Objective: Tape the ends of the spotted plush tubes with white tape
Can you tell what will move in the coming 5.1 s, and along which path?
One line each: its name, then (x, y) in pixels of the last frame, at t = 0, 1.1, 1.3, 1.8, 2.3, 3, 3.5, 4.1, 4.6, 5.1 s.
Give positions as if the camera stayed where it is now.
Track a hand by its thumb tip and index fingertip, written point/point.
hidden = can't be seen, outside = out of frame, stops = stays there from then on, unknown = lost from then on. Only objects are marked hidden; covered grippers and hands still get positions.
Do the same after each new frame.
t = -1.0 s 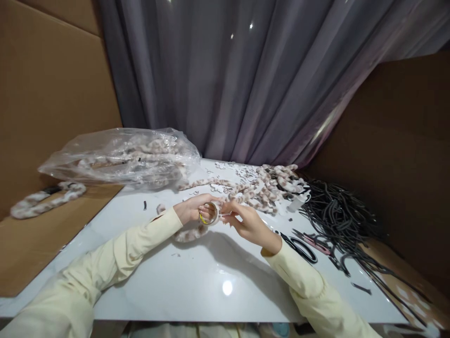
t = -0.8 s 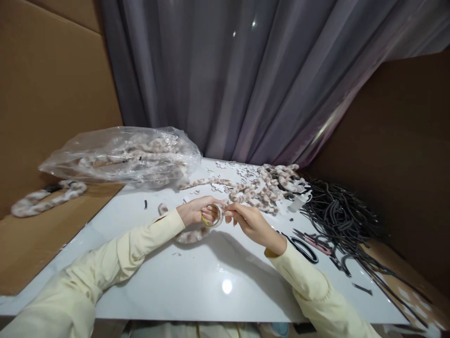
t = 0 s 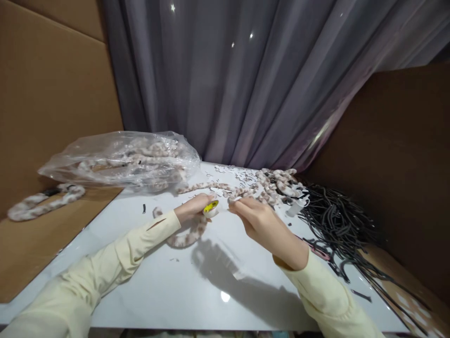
roll of white tape with yellow core: hidden (226, 243) (226, 236) (223, 225) (222, 233) (216, 231) (214, 238) (219, 246) (216, 236) (217, 237)
spotted plush tube: hidden (145, 217) (180, 231) (181, 234) (180, 237) (180, 241) (180, 244) stops
right hand: (243, 212)/(232, 218) (237, 222)/(231, 230) (236, 220)/(233, 228) (234, 212)/(231, 216) (231, 208)/(229, 217) (228, 208)/(230, 214) (227, 223)/(228, 214) (230, 236)/(235, 211) (227, 223)/(247, 217) (230, 218)/(238, 222)

